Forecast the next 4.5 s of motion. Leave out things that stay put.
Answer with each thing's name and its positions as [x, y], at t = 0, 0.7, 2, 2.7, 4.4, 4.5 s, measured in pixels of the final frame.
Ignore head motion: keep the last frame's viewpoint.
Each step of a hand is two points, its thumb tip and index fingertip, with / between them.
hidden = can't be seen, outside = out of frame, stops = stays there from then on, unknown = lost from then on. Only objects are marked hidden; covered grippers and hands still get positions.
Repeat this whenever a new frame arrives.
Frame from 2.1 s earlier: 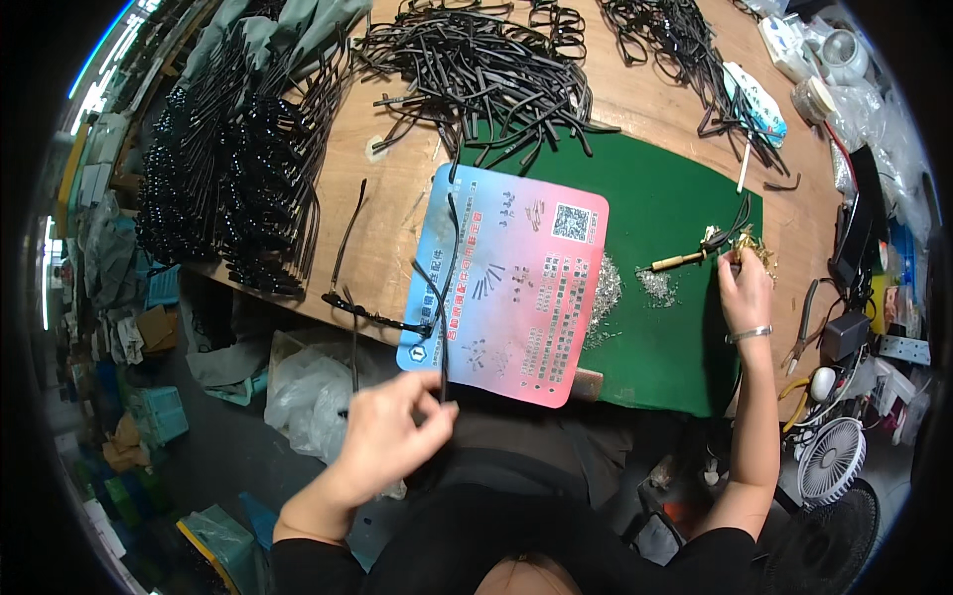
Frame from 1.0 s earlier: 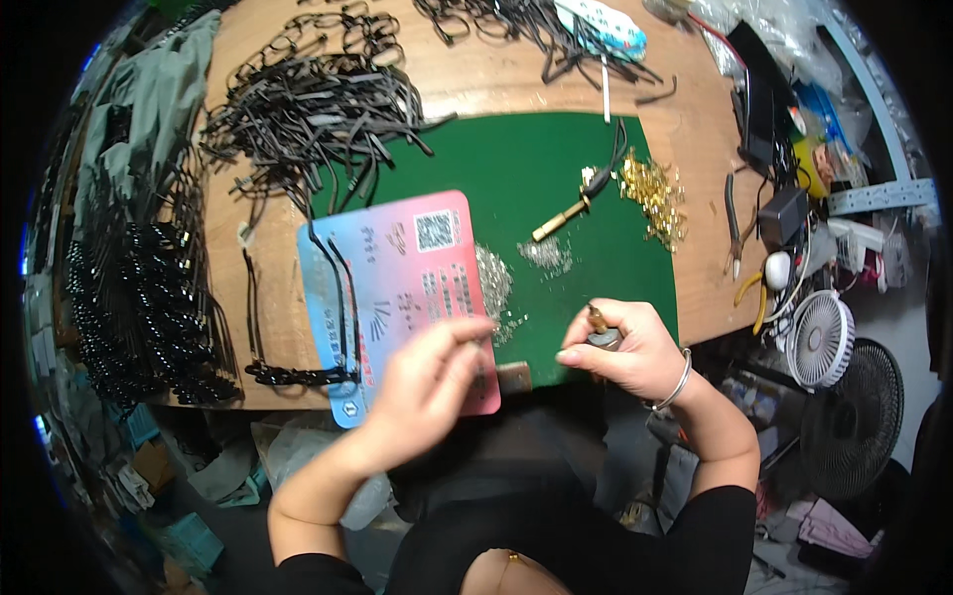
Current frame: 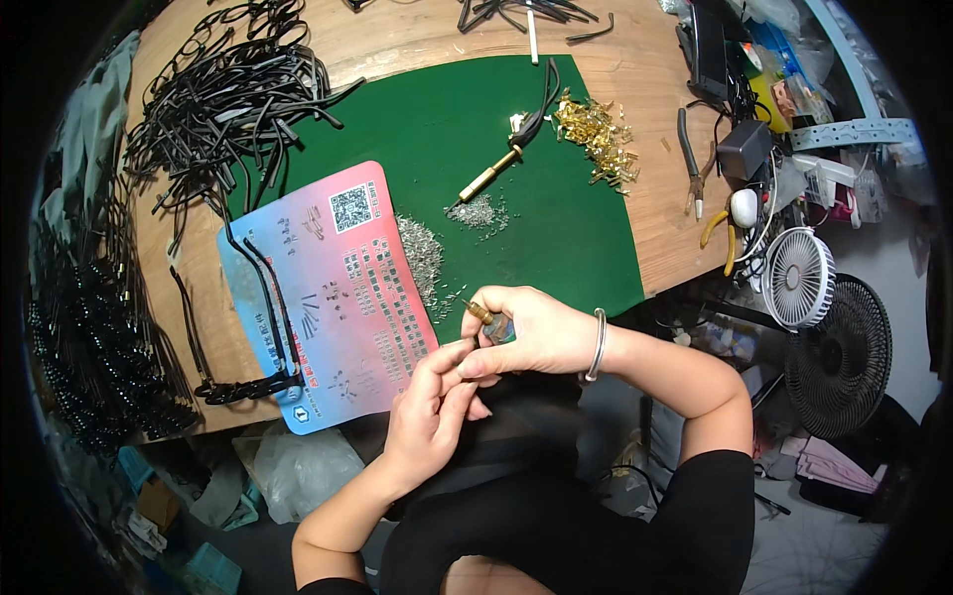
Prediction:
small screwdriver with green handle and brass tip: [494, 324] [535, 273] [462, 342] [451, 346] [490, 317] [490, 310]
black eyeglass temple arm: hidden [416, 359] [428, 334] [423, 336] [411, 398] [410, 402]
left hand: [465, 376]/[475, 353] [418, 363]/[420, 336] [427, 336]/[421, 312] [426, 334]/[420, 307] [429, 346]/[438, 325] [432, 351]/[441, 331]
right hand: [457, 368]/[472, 340] [521, 294]/[503, 258] [461, 349]/[441, 330] [457, 353]/[445, 331] [465, 334]/[458, 294] [464, 333]/[456, 287]

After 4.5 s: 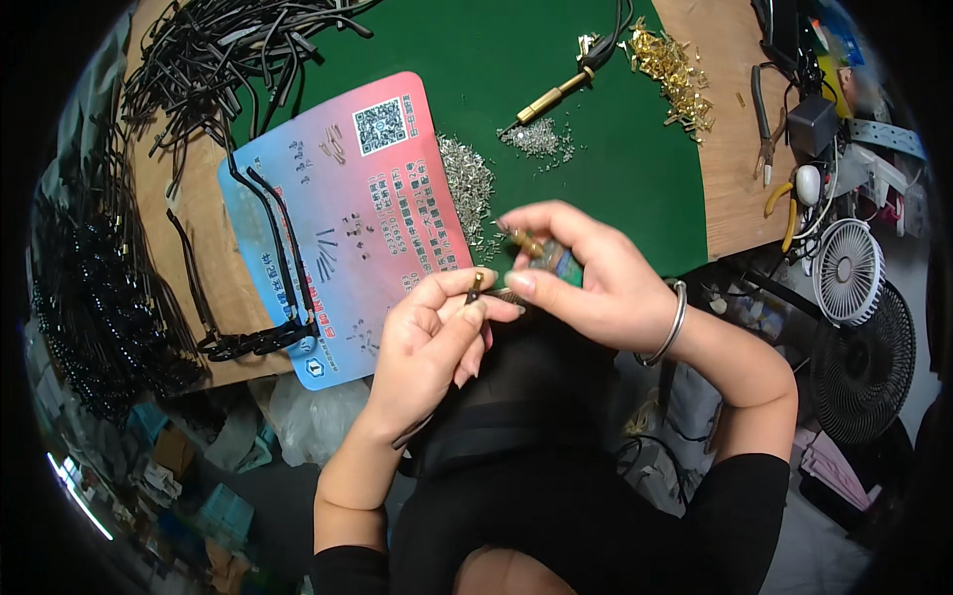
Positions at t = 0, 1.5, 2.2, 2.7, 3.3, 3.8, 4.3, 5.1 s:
small screwdriver with green handle and brass tip: [548, 256] [526, 338] [514, 301] [577, 254] [581, 28] [623, 236] [572, 271] [555, 211]
black eyeglass temple arm: [444, 360] [461, 287] [471, 268] [466, 276] [458, 289] [472, 338] [472, 339] [449, 315]
black eyeglass temple arm: [614, 27] [614, 27] [614, 27] [609, 3] [447, 248] [504, 300] [510, 302] [464, 283]
left hand: [474, 301]/[485, 275] [463, 289]/[460, 257] [453, 259]/[454, 220] [615, 19]/outside [455, 268]/[462, 213] [505, 306]/[519, 284] [508, 310]/[522, 286] [461, 294]/[469, 261]
right hand: [515, 281]/[508, 224] [499, 303]/[474, 294] [513, 328]/[496, 275] [561, 265]/[552, 236] [572, 42]/[582, 40] [571, 256]/[568, 232] [515, 275]/[515, 256] [540, 249]/[550, 167]

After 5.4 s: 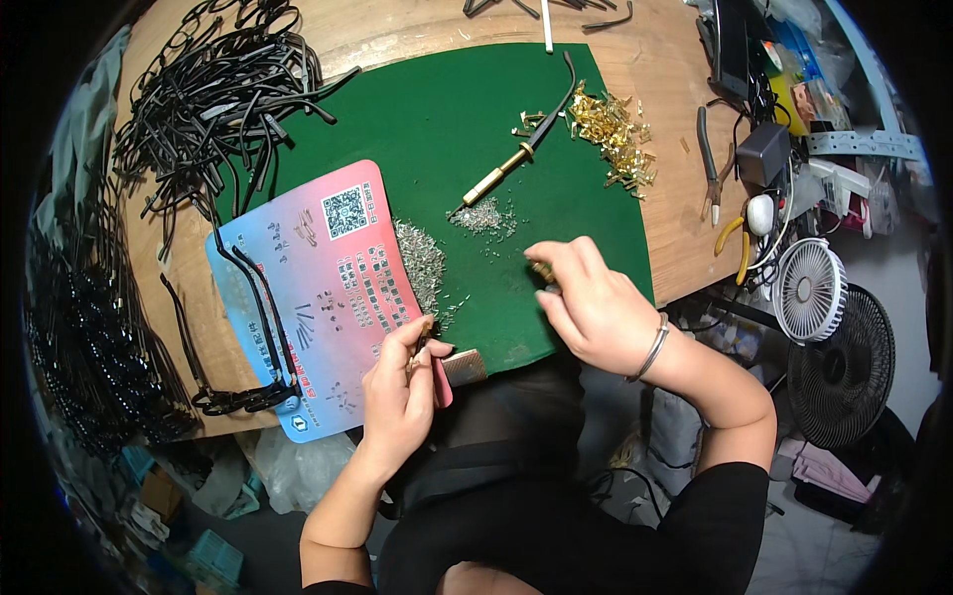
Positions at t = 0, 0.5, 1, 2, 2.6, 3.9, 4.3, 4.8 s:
small screwdriver with green handle and brass tip: [546, 274] [549, 266] [545, 256] [478, 375] [455, 370] hidden [426, 63] [472, 412]
black eyeglass temple arm: [412, 366] [409, 367] [394, 399] [419, 376] [412, 372] [357, 425] [397, 403] [378, 402]
black eyeglass temple arm: [423, 341] [421, 344] [411, 352] [421, 343] [416, 341] [411, 371] [337, 324] [279, 351]
black eyeglass front frame: hidden hidden hidden hidden hidden [379, 43] [384, 97] [419, 371]
left hand: [421, 352]/[427, 321] [419, 351]/[423, 319] [411, 355]/[417, 325] [418, 366]/[414, 321] [411, 361]/[412, 319] [389, 347]/[391, 316] [381, 333]/[379, 330] [356, 330]/[353, 324]
right hand: [542, 299]/[538, 251] [524, 284]/[512, 246] [525, 283]/[503, 249] [453, 351]/[427, 338] [437, 353]/[427, 347] [431, 80]/[436, 67] [417, 72]/[440, 70] [472, 389]/[456, 387]

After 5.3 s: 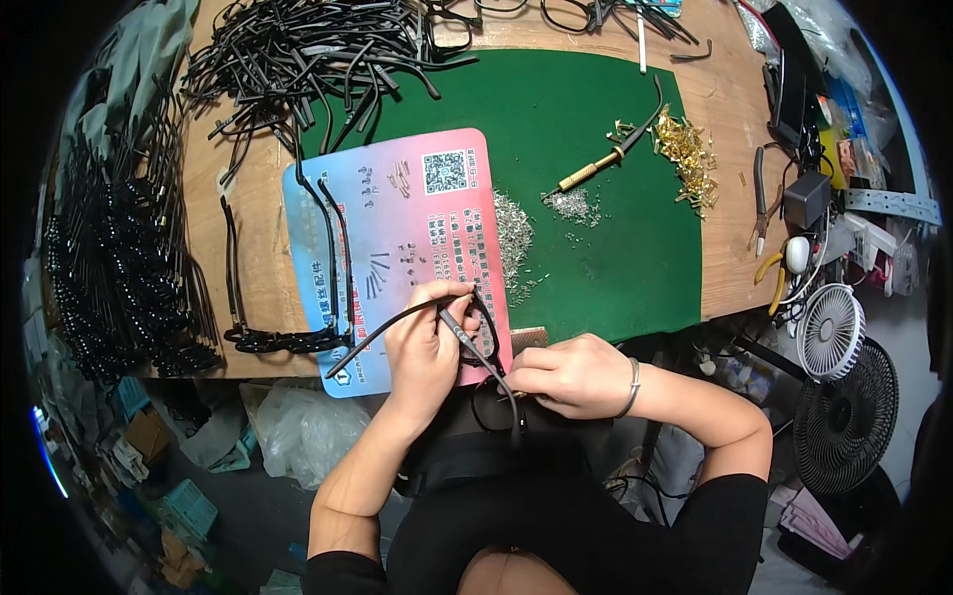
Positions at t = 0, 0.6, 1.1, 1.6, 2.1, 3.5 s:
small screwdriver with green handle and brass tip: [565, 352] [588, 324] [573, 295] [572, 292] [534, 310] hidden
black eyeglass temple arm: [490, 370] [498, 380] [489, 394] [489, 391] [476, 390] [404, 392]
black eyeglass temple arm: [386, 326] [418, 366] [423, 373] [412, 357] [395, 284] [371, 245]
black eyeglass front frame: [488, 364] [466, 385] [471, 390] [469, 391] [459, 393] [459, 302]
left hand: [458, 298]/[461, 288] [453, 321]/[465, 307] [453, 328]/[465, 310] [452, 323]/[467, 308] [459, 307]/[466, 301] [423, 306]/[427, 254]
right hand: [534, 392]/[510, 386] [573, 341]/[566, 305] [564, 317]/[540, 276] [557, 317]/[527, 284] [521, 344]/[493, 320] [567, 312]/[556, 267]

